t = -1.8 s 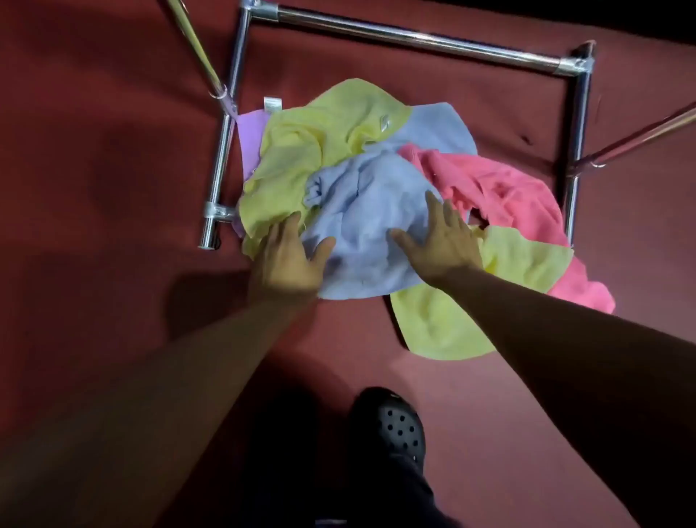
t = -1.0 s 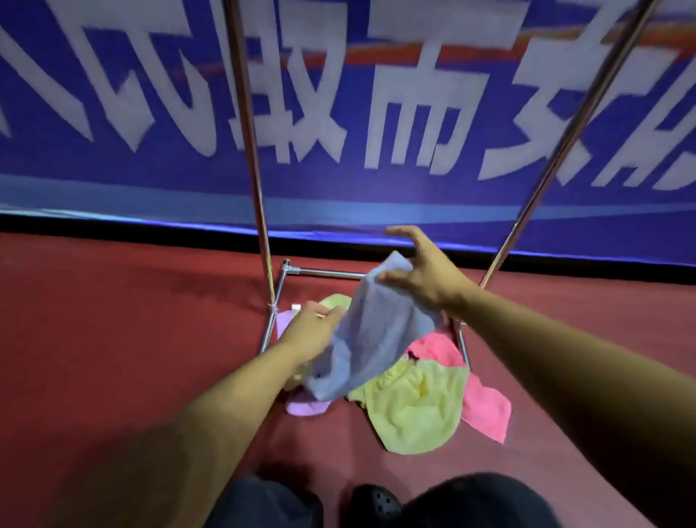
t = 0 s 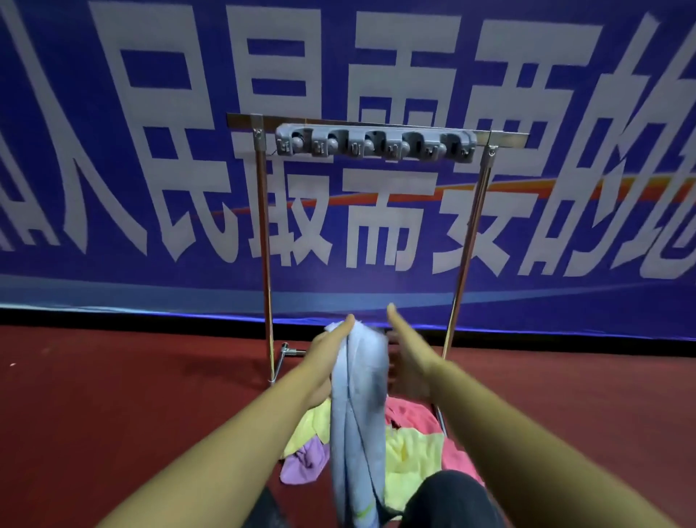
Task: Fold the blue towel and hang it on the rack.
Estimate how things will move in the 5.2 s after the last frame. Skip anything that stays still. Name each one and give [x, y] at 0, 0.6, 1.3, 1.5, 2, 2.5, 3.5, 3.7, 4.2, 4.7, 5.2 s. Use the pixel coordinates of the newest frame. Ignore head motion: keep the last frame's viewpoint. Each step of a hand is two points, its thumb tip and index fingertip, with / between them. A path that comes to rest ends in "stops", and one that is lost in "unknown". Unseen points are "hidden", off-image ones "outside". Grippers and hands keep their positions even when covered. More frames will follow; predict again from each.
light blue striped towel: [359, 408] [337, 372] [342, 416] [345, 404] [344, 402] [351, 404] [347, 404] [347, 403] [350, 399] [351, 408] [353, 399]
left hand: [361, 315]/[367, 332] [334, 322]/[348, 332] [304, 371]/[300, 364] [289, 365]/[286, 352] [285, 373]/[285, 382] [272, 350]/[276, 349] [281, 361]/[279, 346] [278, 367]/[278, 352] [273, 367]/[277, 366] [277, 364]/[277, 350] [278, 366]/[279, 363]
right hand: [386, 305]/[359, 340] [340, 341]/[348, 350] [406, 360]/[398, 370] [411, 356]/[405, 354] [414, 367]/[416, 369] [428, 351]/[426, 350] [433, 355]/[432, 350] [428, 359]/[433, 345] [426, 365]/[431, 351] [428, 375]/[432, 364] [434, 373]/[438, 367]

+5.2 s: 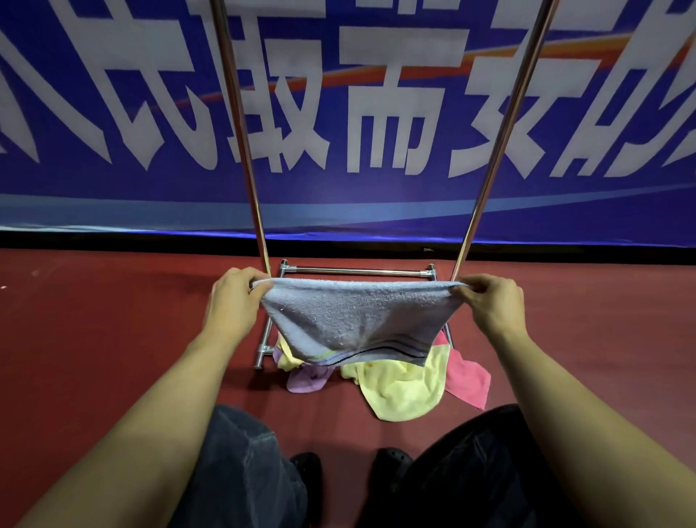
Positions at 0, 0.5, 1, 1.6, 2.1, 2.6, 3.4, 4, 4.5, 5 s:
light blue striped towel: [357, 319] [348, 312] [353, 331] [354, 322] [364, 324] [363, 328] [368, 308] [379, 305] [370, 320] [375, 309]
left hand: [267, 284]/[268, 281] [246, 262]/[248, 262] [258, 273]/[254, 282] [327, 271]/[332, 271] [361, 265]/[358, 267] [341, 253]/[368, 265] [349, 304]/[349, 289] [336, 291]/[336, 289] [334, 278]/[330, 264] [349, 300]/[357, 280]
right hand: [454, 288]/[458, 282] [454, 280]/[455, 280] [449, 273]/[450, 282] [384, 264]/[384, 281] [368, 262]/[362, 267] [373, 261]/[370, 262] [393, 253]/[384, 255] [420, 255]/[411, 263] stops

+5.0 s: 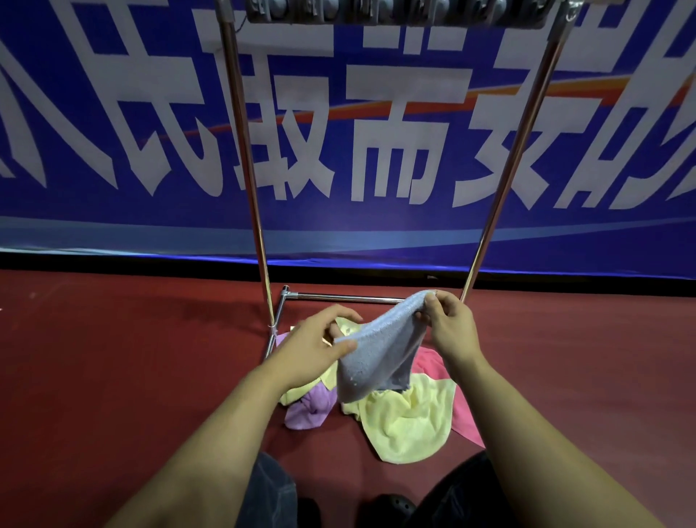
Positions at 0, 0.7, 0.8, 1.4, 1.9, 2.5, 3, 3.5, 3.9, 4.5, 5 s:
light blue striped towel: [381, 351] [384, 355] [375, 361] [362, 379] [363, 363] [356, 363] [364, 361] [365, 357] [371, 311] [373, 275] [360, 334]
left hand: [354, 342]/[363, 321] [367, 353]/[367, 318] [362, 341]/[357, 313] [352, 332]/[356, 307] [338, 324]/[349, 307] [359, 310]/[346, 286] [369, 307]/[368, 298] [366, 295]/[367, 292] [375, 217]/[372, 213] [385, 159]/[384, 158] [337, 228]/[331, 233]
right hand: [429, 295]/[417, 302] [407, 305]/[400, 314] [396, 312]/[391, 321] [370, 328]/[363, 330] [372, 325]/[375, 322] [383, 307]/[381, 308] [385, 301]/[379, 297] [362, 335]/[357, 318] [360, 333]/[361, 325] [363, 329]/[361, 312] [364, 326]/[377, 254]

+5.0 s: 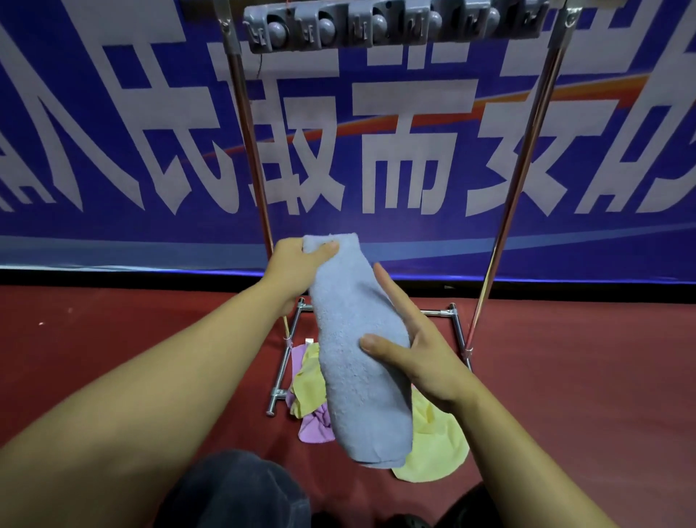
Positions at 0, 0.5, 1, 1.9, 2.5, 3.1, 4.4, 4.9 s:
light blue striped towel: [359, 348] [368, 380] [367, 372] [362, 355] [359, 368] [344, 347] [318, 240] [243, 23]
left hand: [337, 243]/[332, 248] [349, 291]/[368, 306] [356, 308]/[382, 326] [364, 310]/[367, 325] [362, 311]/[372, 329] [333, 294]/[344, 317] [280, 220]/[301, 237] outside/[206, 17]
right hand: [358, 342]/[372, 269] [368, 330]/[360, 289] [386, 316]/[380, 281] [380, 310]/[386, 279] [378, 317]/[370, 311] [346, 370]/[347, 343] [350, 218]/[338, 231] outside

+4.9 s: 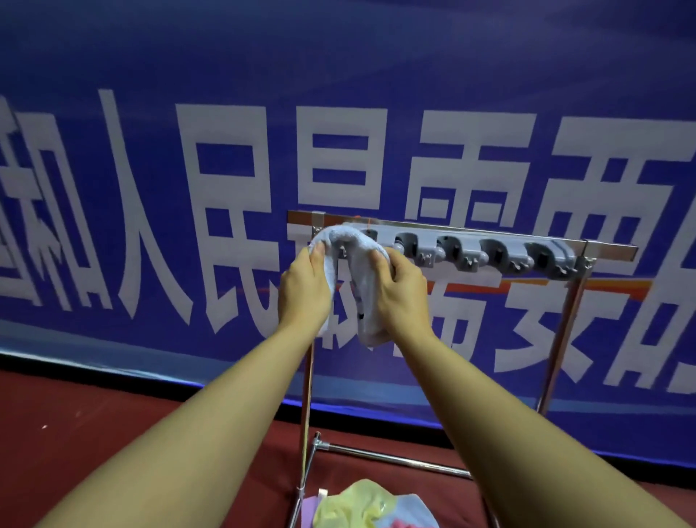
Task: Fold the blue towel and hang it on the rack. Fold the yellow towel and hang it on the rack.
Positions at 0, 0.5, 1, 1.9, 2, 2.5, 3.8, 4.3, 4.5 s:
light blue striped towel: [353, 272] [339, 275] [343, 284] hidden hidden hidden [400, 453] stops
yellow towel: [353, 507] [353, 507] [353, 507] [353, 507] [353, 507] [360, 521] outside [443, 502] outside
left hand: [315, 242]/[325, 261] [317, 268]/[327, 270] [326, 303]/[324, 292] outside outside outside [502, 312]/[501, 340] [472, 282]/[439, 282] [417, 325]/[381, 300]
right hand: [378, 252]/[367, 251] [356, 274]/[350, 268] [360, 302]/[365, 281] outside outside outside outside/[437, 526] outside/[502, 488] [467, 501]/[456, 476]

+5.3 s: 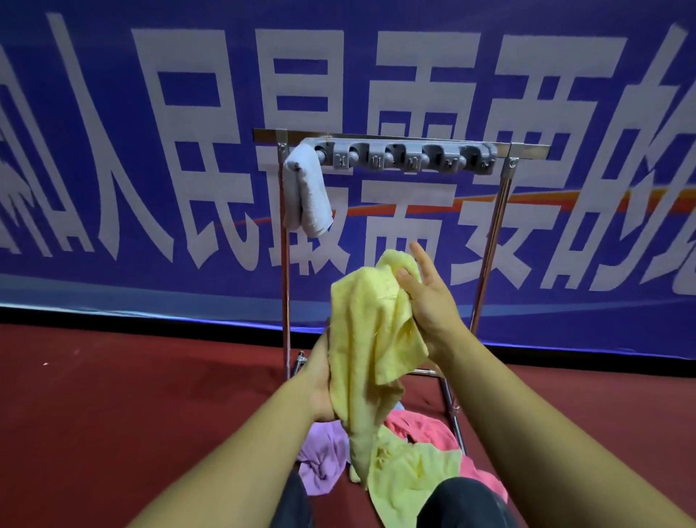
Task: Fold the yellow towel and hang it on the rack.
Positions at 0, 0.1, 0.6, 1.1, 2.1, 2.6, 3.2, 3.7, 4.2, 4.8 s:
yellow towel: [370, 343] [375, 350] [358, 342] [381, 337] [401, 355] [379, 340] [392, 310] [388, 331] [391, 297] [377, 359]
left hand: [352, 318]/[379, 353] [341, 307]/[377, 329] [310, 276]/[314, 281] [329, 311]/[332, 333] [340, 321]/[360, 331] [298, 247]/[294, 260] [310, 256]/[311, 257] [309, 235]/[308, 231] [305, 247]/[303, 248] [299, 269]/[292, 280]
right hand: [397, 268]/[409, 242] [404, 271]/[409, 248] [427, 300]/[417, 282] [430, 277]/[426, 253] [443, 268]/[436, 247] [467, 263]/[463, 268] [487, 236]/[489, 229] [492, 252]/[498, 244] [494, 263]/[497, 269] [480, 286]/[483, 295]

